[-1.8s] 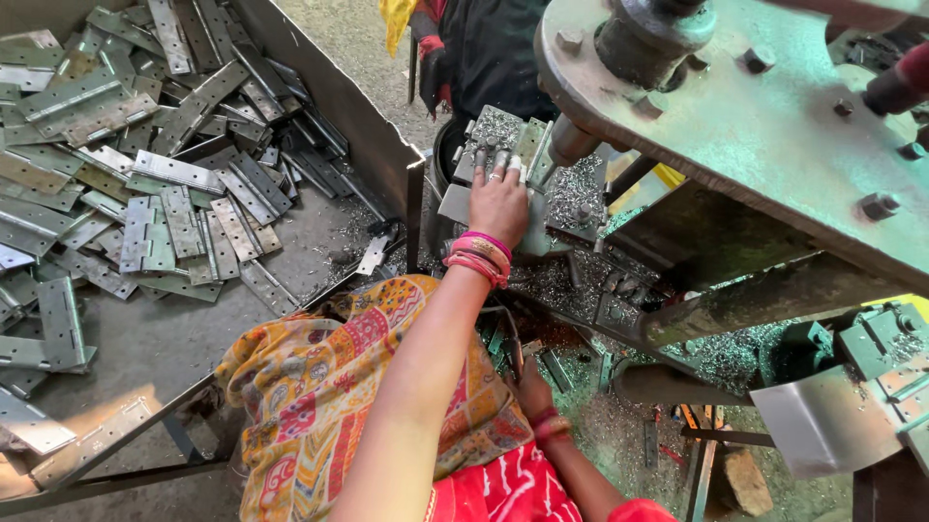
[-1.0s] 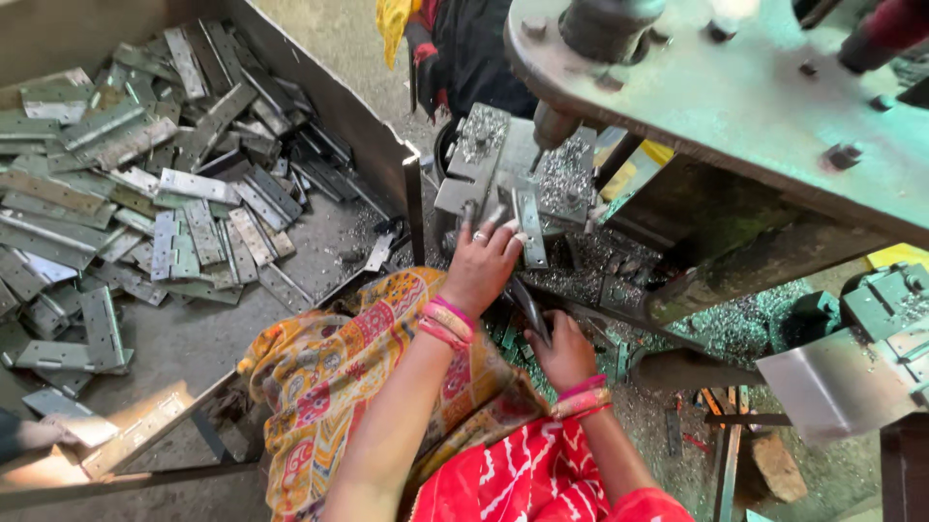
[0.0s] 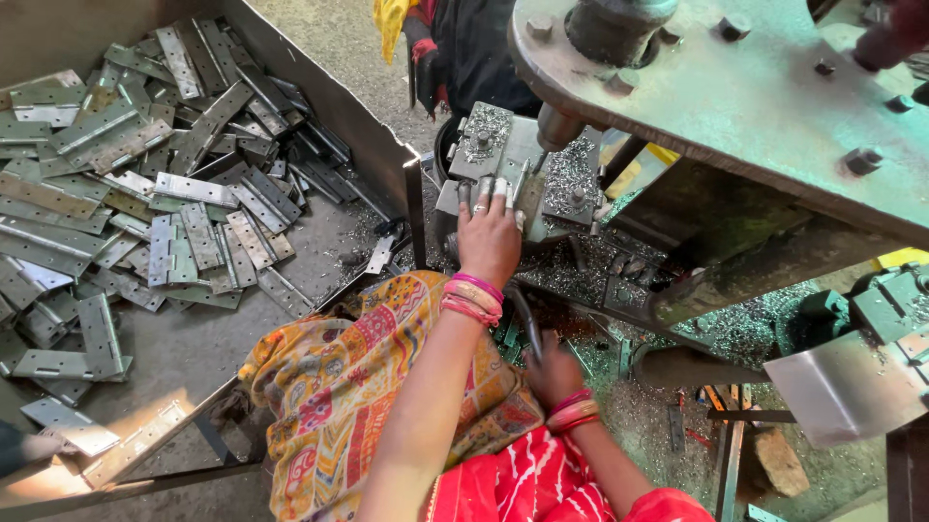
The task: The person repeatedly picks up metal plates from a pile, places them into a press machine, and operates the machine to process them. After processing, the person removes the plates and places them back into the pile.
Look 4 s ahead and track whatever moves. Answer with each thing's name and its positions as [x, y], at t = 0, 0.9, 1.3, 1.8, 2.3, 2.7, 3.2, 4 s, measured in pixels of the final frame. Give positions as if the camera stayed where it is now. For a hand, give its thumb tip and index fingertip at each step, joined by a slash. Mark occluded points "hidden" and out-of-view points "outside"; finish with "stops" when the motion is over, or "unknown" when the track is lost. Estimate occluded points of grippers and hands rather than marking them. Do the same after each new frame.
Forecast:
steel hinge plate with holes: [524, 196] [514, 184] [516, 157] [528, 150] [519, 151] stops
steel hinge plate with holes: [170, 251] [170, 251] [170, 251] [170, 251] [170, 251] [170, 251] [161, 250] [199, 316]
curved metal lever handle: [530, 328] [520, 337] [511, 339] [521, 339] [529, 317] [537, 318] [551, 311] [539, 325]
left hand: [516, 219]/[506, 209] [504, 234]/[499, 220] [510, 216]/[504, 207] [517, 195]/[512, 195] [416, 254]/[413, 237] [213, 296]/[182, 287] [152, 280]/[126, 280] [170, 346]/[158, 338]
right hand: [524, 353]/[543, 342] [514, 369]/[535, 350] [502, 363]/[519, 356] [512, 365]/[529, 357] [531, 352]/[554, 350] [531, 357]/[556, 342] [551, 353]/[571, 348] [529, 357]/[549, 338]

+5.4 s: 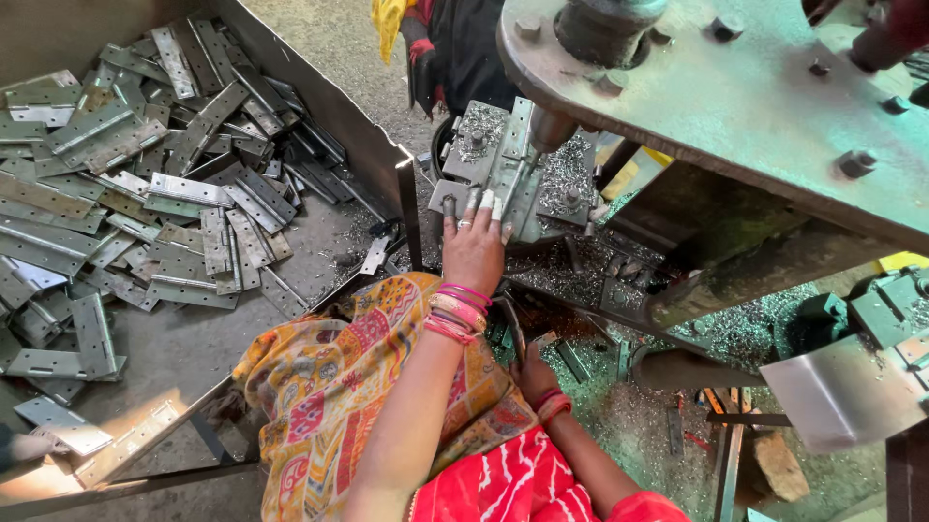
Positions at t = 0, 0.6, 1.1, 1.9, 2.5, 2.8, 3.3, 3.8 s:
steel hinge plate with holes: [512, 196] [519, 177] [521, 164] [519, 154] [514, 215] [481, 191] [490, 187] [517, 189]
curved metal lever handle: [517, 332] [519, 334] [517, 336] [527, 319] [529, 314] stops
left hand: [506, 234]/[493, 220] [511, 229]/[499, 215] [511, 210]/[505, 207] [504, 196]/[505, 197] [524, 227]/[517, 212] [524, 226]/[508, 200] [507, 234]/[489, 210] [509, 238]/[503, 222]
right hand: [506, 364]/[525, 352] [509, 366]/[530, 351] [504, 363]/[524, 354] [525, 349]/[546, 337] [534, 332]/[556, 314] [529, 331]/[552, 313] [522, 343]/[547, 319] [521, 344]/[545, 329]

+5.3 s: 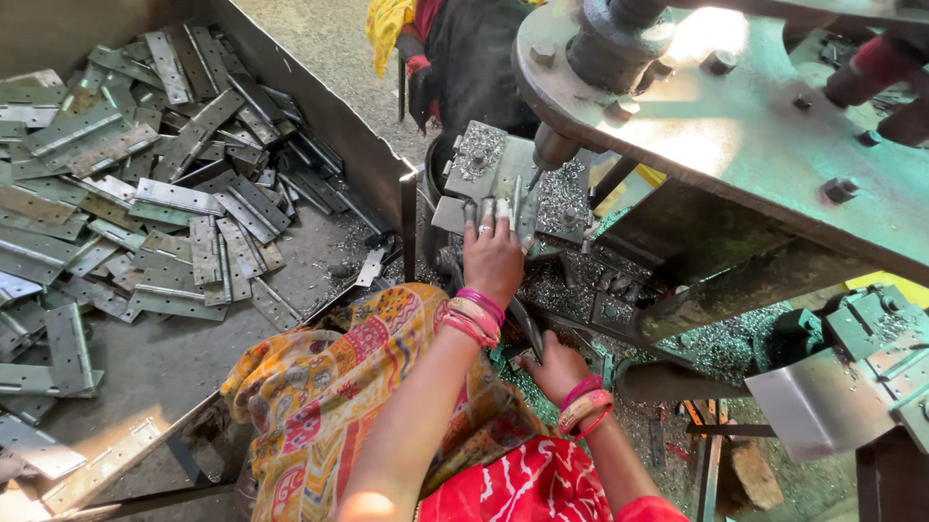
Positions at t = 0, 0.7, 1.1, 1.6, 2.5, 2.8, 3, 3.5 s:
steel hinge plate with holes: [515, 204] [517, 176] [516, 164] [522, 154] stops
steel hinge plate with holes: [205, 249] [205, 249] [205, 249] [205, 249] [205, 249] [199, 251] [213, 245] [217, 292]
curved metal lever handle: [528, 328] [523, 328] [511, 341] [522, 345] [549, 312] [553, 314] [548, 313] [531, 311]
left hand: [514, 238]/[508, 221] [507, 217]/[502, 201] [507, 228]/[501, 223] [517, 214]/[516, 206] [199, 264]/[193, 262] [208, 274]/[189, 258] [199, 260]/[198, 271] [210, 327]/[203, 321]
right hand: [518, 356]/[546, 346] [521, 365]/[547, 355] [498, 370]/[518, 362] [515, 371]/[537, 366] [543, 352]/[568, 338] [545, 356]/[571, 339] [544, 354]/[568, 338] [527, 348]/[552, 340]

